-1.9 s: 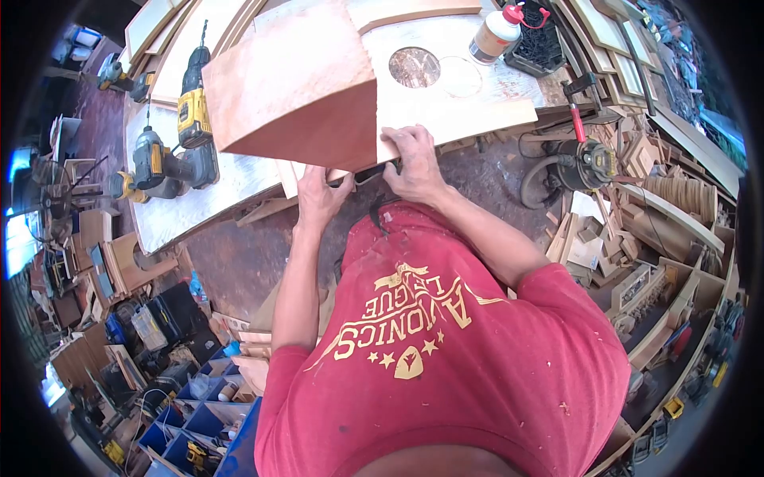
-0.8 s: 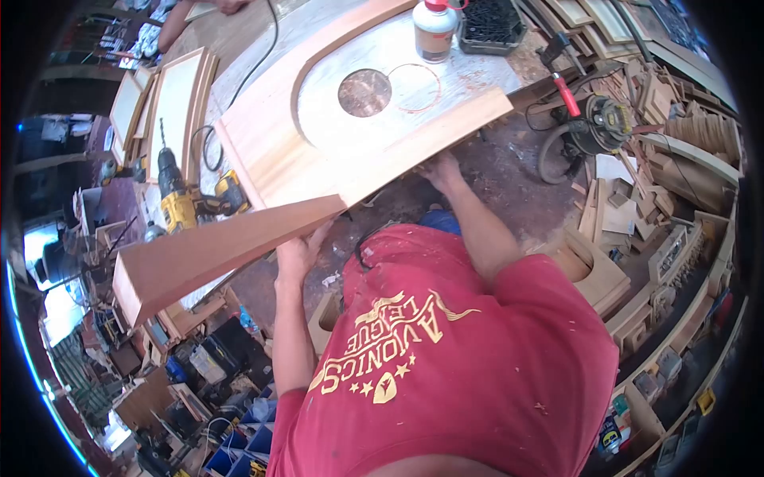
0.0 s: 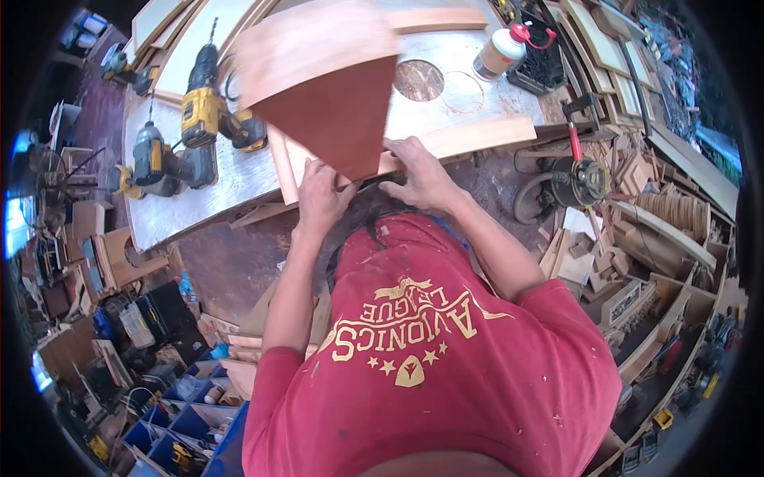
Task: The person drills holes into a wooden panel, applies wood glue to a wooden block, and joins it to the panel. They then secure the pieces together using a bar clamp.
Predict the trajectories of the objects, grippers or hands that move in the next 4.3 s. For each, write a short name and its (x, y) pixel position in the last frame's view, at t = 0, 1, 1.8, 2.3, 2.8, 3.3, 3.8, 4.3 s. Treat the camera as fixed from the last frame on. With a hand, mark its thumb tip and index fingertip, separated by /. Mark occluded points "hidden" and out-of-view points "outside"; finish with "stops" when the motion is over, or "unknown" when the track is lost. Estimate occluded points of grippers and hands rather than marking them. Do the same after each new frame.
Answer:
long wooden block: (332, 105) (414, 96) (391, 93) (280, 131) (254, 158) (411, 102) (413, 113) (413, 97)
left hand: (358, 184)/(350, 161) (345, 185)/(328, 161) (348, 183)/(323, 148) (354, 182)/(336, 164) (354, 181)/(342, 169) (349, 186)/(319, 150) (345, 185)/(310, 151) (345, 195)/(304, 160)
right hand: (387, 180)/(381, 145) (379, 176)/(371, 167) (382, 177)/(367, 142) (387, 173)/(376, 133) (387, 173)/(376, 133) (380, 175)/(368, 150) (382, 173)/(370, 135) (385, 177)/(378, 139)

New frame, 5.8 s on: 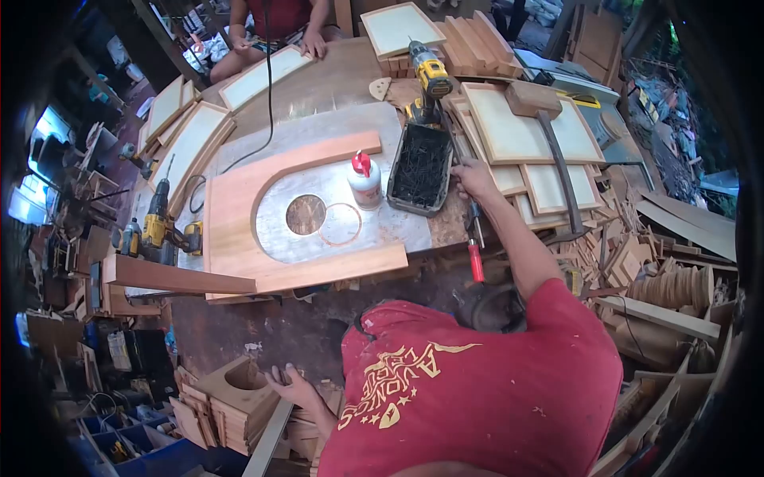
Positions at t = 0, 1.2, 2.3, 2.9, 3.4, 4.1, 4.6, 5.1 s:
long wooden block: (179, 279) (179, 279) (179, 279) (179, 279) (179, 279) (175, 265) (167, 264) (159, 268)
bar clamp with red handle: (461, 161) (531, 112) (342, 386) (328, 280) (170, 333) (177, 324) (160, 326) (167, 307)
left hand: (287, 366)/(266, 371) (237, 382)/(217, 379) (236, 363)/(254, 369) (264, 314)/(273, 307) (199, 315)/(192, 309) (201, 297)/(198, 278) (198, 289)/(197, 268) (196, 290)/(195, 265)
right hand: (454, 170)/(453, 173) (528, 196)/(517, 159) outside (158, 361)/(164, 268) (94, 323)/(93, 274) (105, 313)/(110, 262) (91, 308)/(95, 259) (99, 273)/(114, 237)

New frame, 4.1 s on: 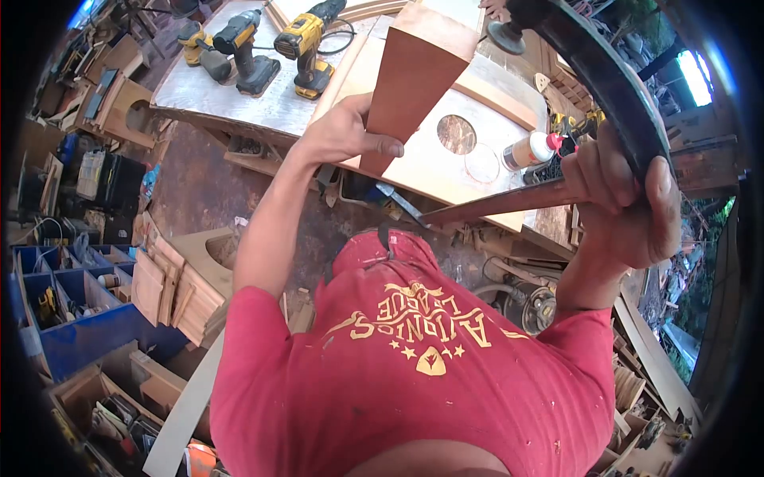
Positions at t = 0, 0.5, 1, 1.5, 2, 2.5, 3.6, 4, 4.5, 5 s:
bar clamp with red handle: (543, 194) (541, 184) (520, 159) (501, 152) (520, 158) (523, 160) (529, 163) (521, 157) (502, 161) (500, 161)
left hand: (392, 150)/(407, 128) (404, 139)/(415, 116) (404, 140)/(415, 111) (328, 170)/(319, 162) (382, 175)/(372, 166) (392, 172)/(370, 161) (392, 173)/(376, 161) stops
right hand: (667, 171)/(606, 82) (668, 143)/(599, 48) (624, 86)/(555, 35) (628, 91)/(553, 34) (624, 95)/(552, 39) (624, 91)/(558, 59) (602, 107)/(546, 78) (616, 99)/(549, 93) (551, 109)/(505, 75) (545, 106)/(503, 71)

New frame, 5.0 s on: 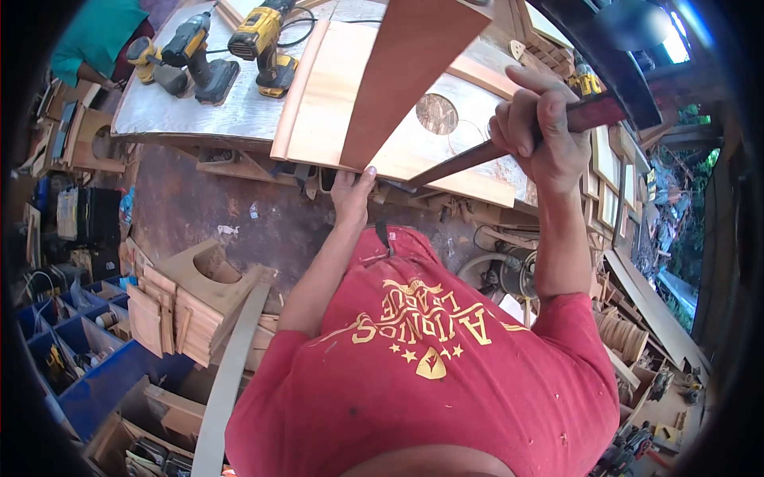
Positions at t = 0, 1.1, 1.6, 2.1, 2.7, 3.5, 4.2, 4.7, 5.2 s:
long wooden block: (396, 74) (382, 69) (380, 66) (376, 65) (397, 69) (401, 73) (428, 73) (439, 74) (442, 77)
bar clamp with red handle: (495, 149) (523, 154) (519, 152) (523, 144) (506, 137) (501, 135) (479, 137) (472, 131) (470, 127)
left hand: (374, 168)/(359, 153) (359, 171)/(359, 154) (362, 165)/(361, 151) (361, 168)/(357, 151) (361, 167)/(360, 134) (353, 164)/(355, 139) (349, 164)/(352, 137) stops
right hand: (559, 101)/(507, 59) (550, 92)/(494, 74) (554, 94)/(499, 78) (554, 90)/(500, 77) (555, 91)/(504, 74) (559, 91)/(503, 74) (563, 103)/(511, 77) (569, 99)/(511, 75) (568, 93)/(505, 71)

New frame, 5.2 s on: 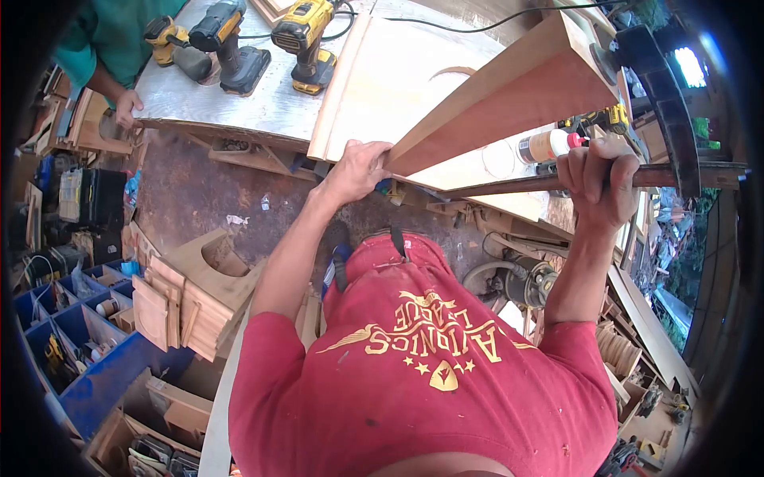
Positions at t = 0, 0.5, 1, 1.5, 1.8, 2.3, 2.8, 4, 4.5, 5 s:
bar clamp with red handle: (552, 182) (558, 182) (557, 187) (558, 192) (558, 192) (559, 194) (605, 186) hidden hidden (563, 198)
left hand: (387, 173)/(391, 149) (388, 172)/(394, 148) (391, 173)/(396, 147) (391, 172)/(395, 142) (387, 175)/(393, 146) (386, 172)/(393, 148) (456, 144)/(420, 55) unknown
right hand: (637, 169)/(596, 140) (639, 170)/(598, 141) (631, 166)/(589, 143) (623, 167)/(586, 139) (621, 161)/(579, 143) (618, 161)/(575, 145) (607, 151)/(570, 144) unknown

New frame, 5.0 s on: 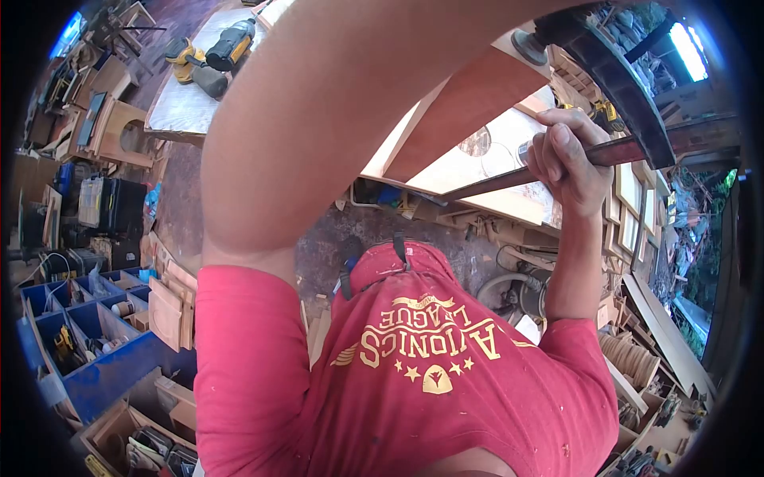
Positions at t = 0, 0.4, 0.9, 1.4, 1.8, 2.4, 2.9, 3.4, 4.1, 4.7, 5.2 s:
long wooden block: (460, 107) (460, 107) (460, 107) (414, 108) (438, 122) stops
bar clamp with red handle: (529, 174) (527, 173) (534, 175) (566, 157) (549, 133) (528, 114) (542, 131) (527, 129) (583, 178) stops
left hand: outside outside outside (432, 174)/(385, 135) (422, 181)/(389, 165) (413, 173)/(366, 169) (423, 210)/(406, 206) (349, 226)/(320, 215) (228, 167)/(241, 153) (306, 186)/(310, 187) (212, 111)/(248, 26)
right hand: (562, 131)/(537, 117) (560, 135)/(537, 111) (549, 135)/(531, 112) (500, 168)/(489, 153) (474, 182)/(462, 173) (469, 185)/(458, 178) (465, 186)/(457, 182) (464, 185)/(453, 179) (470, 220)/(498, 202) (483, 236)/(502, 217) (427, 181)/(505, 130)

